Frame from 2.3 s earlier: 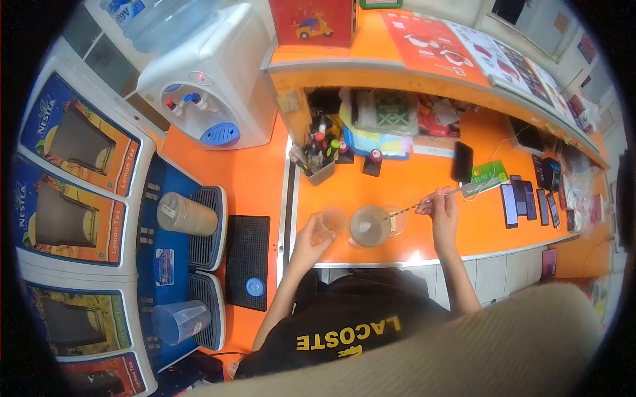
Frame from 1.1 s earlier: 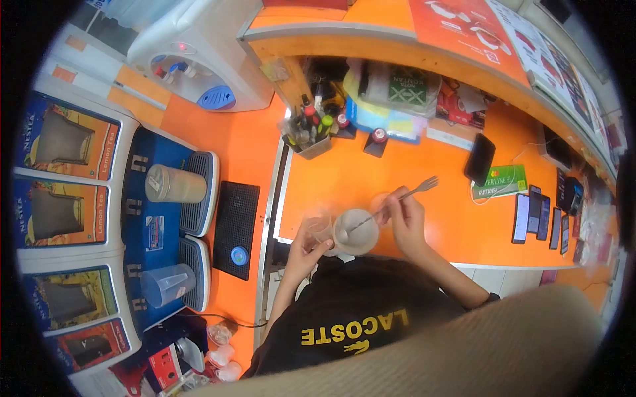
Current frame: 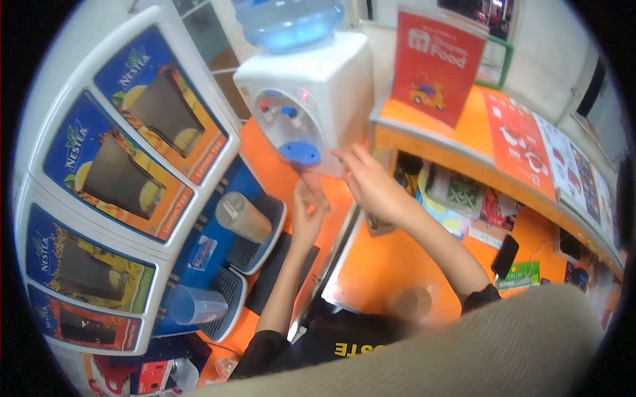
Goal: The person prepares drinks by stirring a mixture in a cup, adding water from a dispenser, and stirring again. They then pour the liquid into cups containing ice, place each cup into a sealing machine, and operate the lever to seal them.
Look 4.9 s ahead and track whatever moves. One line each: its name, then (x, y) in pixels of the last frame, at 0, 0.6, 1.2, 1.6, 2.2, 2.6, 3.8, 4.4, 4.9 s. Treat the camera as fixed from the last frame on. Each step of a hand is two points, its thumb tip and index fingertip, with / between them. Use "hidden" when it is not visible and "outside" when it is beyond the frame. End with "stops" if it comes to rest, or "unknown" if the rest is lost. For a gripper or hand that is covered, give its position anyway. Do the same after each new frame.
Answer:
small clear measuring cup: (310, 193) (287, 157) (271, 132) (298, 142) (308, 145) (307, 148) (306, 140) (308, 141) (293, 167)
long metal bar spoon with fork end: (302, 176) (277, 146) (260, 126) (289, 127) (301, 128) (303, 130) (294, 124) (294, 124) (269, 142)
left hand: (327, 201)/(310, 183) (284, 131)/(269, 128) (280, 133)/(261, 128) (308, 149)/(295, 143) (313, 152)/(299, 138) (313, 156)/(303, 142) (314, 146)/(301, 128) (316, 148)/(303, 131) (306, 171)/(289, 151)
right hand: (344, 179)/(335, 151) (268, 125)/(263, 108) (275, 131)/(269, 105) (296, 133)/(287, 109) (315, 141)/(295, 120) (311, 148)/(296, 119) (312, 137)/(294, 119) (309, 136)/(291, 119) (266, 151)/(270, 146)

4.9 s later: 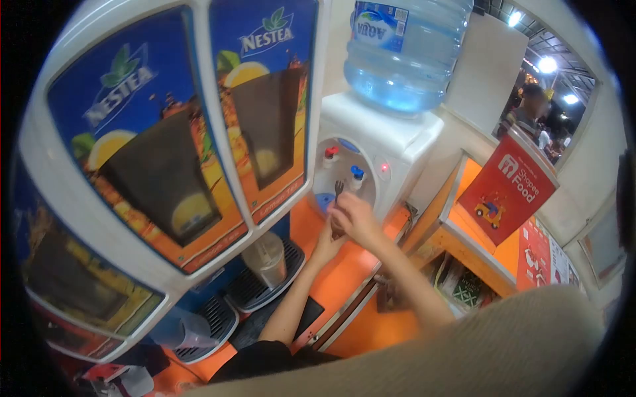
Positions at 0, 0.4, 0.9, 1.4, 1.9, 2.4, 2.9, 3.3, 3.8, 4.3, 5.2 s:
small clear measuring cup: (336, 226) (308, 280) (239, 394) outside outside outside outside stops
long metal bar spoon with fork end: (337, 200) (331, 256) outside hidden hidden outside (123, 393) (134, 389) (137, 390) (147, 396) (140, 390)
left hand: (348, 236)/(337, 209) (323, 299)/(310, 265) outside/(236, 385) outside outside outside outside outside stops
right hand: (331, 209)/(336, 205) (319, 274)/(323, 277) outside unknown

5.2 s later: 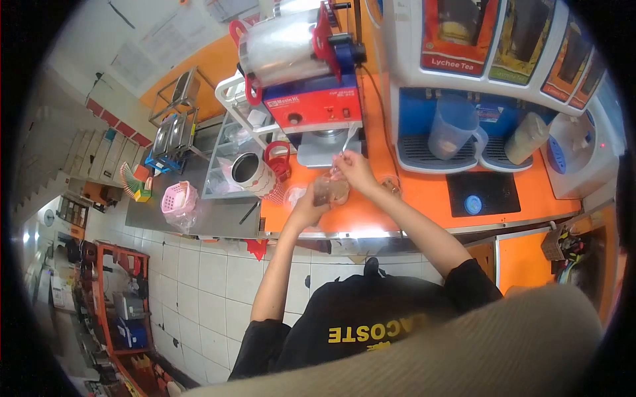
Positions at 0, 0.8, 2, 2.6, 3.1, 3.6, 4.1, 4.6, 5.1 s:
small clear measuring cup: (321, 192) (319, 191) (317, 194) (316, 194) (314, 193) (398, 211) (494, 232) (551, 283) (549, 299)
long metal bar spoon with fork end: (342, 154) (339, 158) (349, 159) (349, 166) (349, 165) (393, 170) (519, 375) (543, 334) (534, 343)
clear plastic jar of sugar: hidden hidden hidden (526, 299) (526, 299) (526, 299) (526, 299) (526, 299) (533, 320)
left hand: (332, 208)/(323, 184) (330, 205)/(323, 183) (326, 208)/(321, 190) (324, 207)/(316, 199) (320, 205)/(315, 201) (361, 171)/(356, 163) (488, 256)/(502, 239) (542, 298)/(551, 281) (539, 323)/(551, 313)
right hand: (335, 151)/(335, 158) (333, 153)/(335, 161) (347, 150)/(346, 155) (352, 154)/(349, 160) (355, 151)/(352, 158) (395, 164)/(391, 169) (525, 373)/(525, 364) (544, 329)/(543, 331) (537, 337)/(535, 337)

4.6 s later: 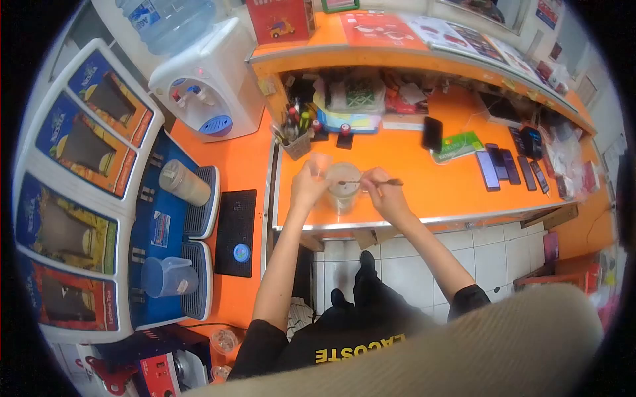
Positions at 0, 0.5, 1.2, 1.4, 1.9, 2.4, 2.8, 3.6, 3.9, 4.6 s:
small clear measuring cup: (318, 167) (332, 174) (310, 160) (295, 171) (296, 175) (294, 175) (321, 166) (315, 173) (316, 172) (310, 175)
long metal bar spoon with fork end: (370, 182) (387, 180) (388, 147) (380, 135) (357, 118) (368, 138) (374, 150) (383, 117) (381, 126) (372, 138)
clear plastic jar of sugar: (343, 186) (362, 182) (336, 160) stops
left hand: (333, 180)/(317, 167) (360, 181)/(351, 165) (323, 166)/(311, 155) (309, 174)/(296, 165) (310, 173)/(296, 166) (312, 182)/(291, 165) (336, 169)/(323, 154) (322, 178)/(313, 165) (323, 177)/(316, 163) (327, 176)/(309, 165)
right hand: (364, 183)/(366, 184) (380, 178)/(380, 179) (396, 135)/(395, 143) (387, 123)/(387, 132) (360, 109)/(358, 116) (347, 155)/(345, 156) (370, 145)/(368, 153) (393, 103)/(389, 112) (372, 128)/(371, 133) (378, 121)/(376, 131)

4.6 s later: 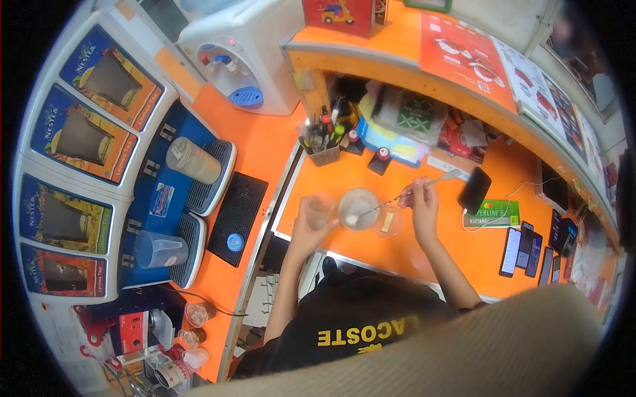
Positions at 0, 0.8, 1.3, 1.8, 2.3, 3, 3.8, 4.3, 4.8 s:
small clear measuring cup: (318, 210) (248, 143) (229, 106) (218, 84) (222, 93) (245, 93) stops
long metal bar spoon with fork end: (402, 196) hidden hidden (208, 80) (211, 83) (228, 73) stops
left hand: (336, 219)/(321, 198) (263, 146)/(252, 131) (225, 83)/(220, 82) (225, 81)/(218, 79) (232, 88)/(212, 90) (253, 96)/(239, 86) (251, 91)/(239, 82) (251, 82)/(242, 78) (254, 84)/(243, 81)
right hand: (418, 178)/(411, 188) (256, 134)/(249, 106) (209, 76)/(201, 59) (222, 85)/(211, 66) (221, 68)/(219, 54) (243, 89)/(229, 64) (243, 87)/(229, 65) (244, 82)/(228, 65) (237, 78)/(223, 63)

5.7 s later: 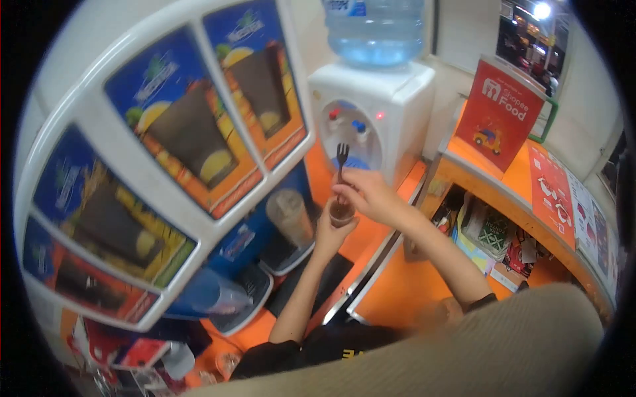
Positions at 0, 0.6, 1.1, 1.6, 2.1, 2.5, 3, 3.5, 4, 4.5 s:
small clear measuring cup: (342, 211) (264, 351) outside outside outside stops
long metal bar spoon with fork end: (341, 176) (256, 359) outside outside (174, 383) (181, 386) (180, 387) (179, 384) (178, 384) (187, 386)
left hand: (358, 218)/(342, 196) (287, 351)/(262, 342) outside outside outside outside stops
right hand: (337, 189)/(340, 189) (257, 363)/(258, 360) outside outside (177, 392)/(179, 393) (181, 390)/(183, 391) (178, 388)/(182, 390) (177, 386)/(181, 388) (175, 384)/(178, 385) (183, 385)/(186, 386)

